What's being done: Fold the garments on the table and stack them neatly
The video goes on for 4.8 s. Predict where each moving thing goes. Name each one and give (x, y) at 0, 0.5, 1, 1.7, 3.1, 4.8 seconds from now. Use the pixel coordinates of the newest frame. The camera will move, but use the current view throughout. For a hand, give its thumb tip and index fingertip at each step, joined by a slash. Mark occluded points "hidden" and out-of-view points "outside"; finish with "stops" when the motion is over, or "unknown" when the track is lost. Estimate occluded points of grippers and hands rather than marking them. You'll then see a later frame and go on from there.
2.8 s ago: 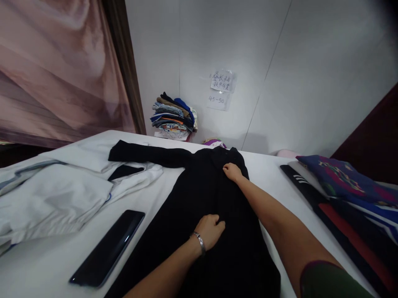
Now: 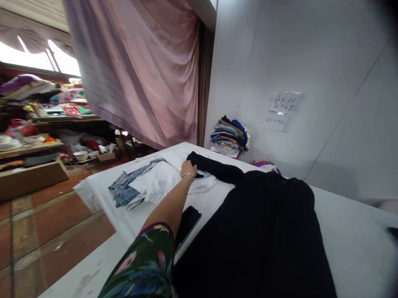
black long-sleeved coat: (264, 223) (255, 231) (254, 234) (258, 256) (284, 242) (284, 242)
left hand: (195, 165)/(192, 162) (196, 154)/(194, 153) (195, 140)/(191, 135) (305, 243)/(323, 209) (289, 295)/(293, 268) (275, 183)/(281, 192)

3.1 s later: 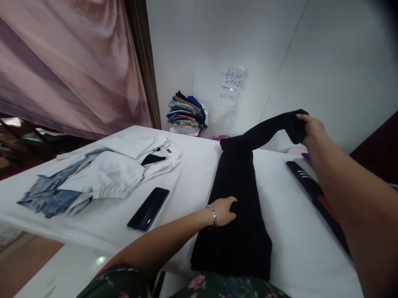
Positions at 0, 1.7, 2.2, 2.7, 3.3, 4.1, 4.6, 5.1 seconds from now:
left hand: (235, 216)/(238, 202) (228, 151)/(232, 157) unknown

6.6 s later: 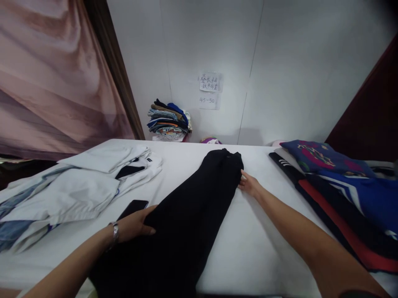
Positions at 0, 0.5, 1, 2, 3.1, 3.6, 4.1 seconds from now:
black long-sleeved coat: (194, 207) (192, 206) (197, 206) (213, 204) stops
right hand: (239, 171)/(237, 174) (252, 177)/(253, 176) (304, 242)/(299, 237) (275, 202)/(266, 201) (252, 193)/(252, 186) (267, 193)/(269, 184) (283, 189)/(279, 185)

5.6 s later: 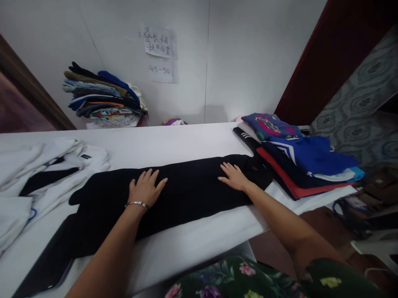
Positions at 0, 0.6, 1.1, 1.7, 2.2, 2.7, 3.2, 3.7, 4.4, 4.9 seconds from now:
black long-sleeved coat: (179, 195) (179, 195) (179, 195) (179, 195) (179, 195) (182, 202) (179, 200) (179, 200) (189, 192) (185, 192)
left hand: (163, 180)/(158, 172) (163, 180)/(158, 172) (166, 180)/(160, 172) (161, 182)/(154, 177) (111, 190)/(96, 192) (66, 204)/(75, 204) (107, 207)/(97, 216) (93, 195)/(87, 201) (107, 192)/(88, 192) (121, 182)/(108, 169)
right hand: (217, 177)/(219, 164) (232, 168)/(235, 159) (227, 168)/(229, 159) (202, 185)/(199, 174) (202, 187)/(199, 175) (203, 192)/(198, 176) (197, 192)/(191, 181) (195, 191)/(189, 184) (191, 197)/(184, 187) (200, 180)/(197, 167)

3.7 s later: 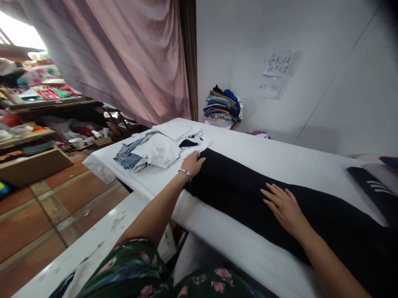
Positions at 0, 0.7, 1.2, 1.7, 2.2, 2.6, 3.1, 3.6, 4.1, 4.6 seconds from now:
left hand: (204, 158)/(200, 160) (207, 161)/(199, 156) (216, 159)/(212, 147) (226, 170)/(223, 162) stops
right hand: (265, 200)/(259, 190) (258, 202)/(254, 189) (277, 193)/(276, 180) (325, 209)/(330, 202) (351, 212)/(362, 217) (357, 213)/(364, 221) unknown

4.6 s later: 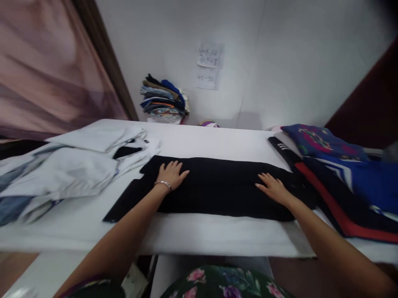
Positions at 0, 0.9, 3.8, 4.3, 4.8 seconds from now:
black long-sleeved coat: (218, 187) (218, 187) (224, 179) (247, 171) (268, 183)
left hand: (187, 171)/(183, 164) (160, 167)/(152, 167) unknown

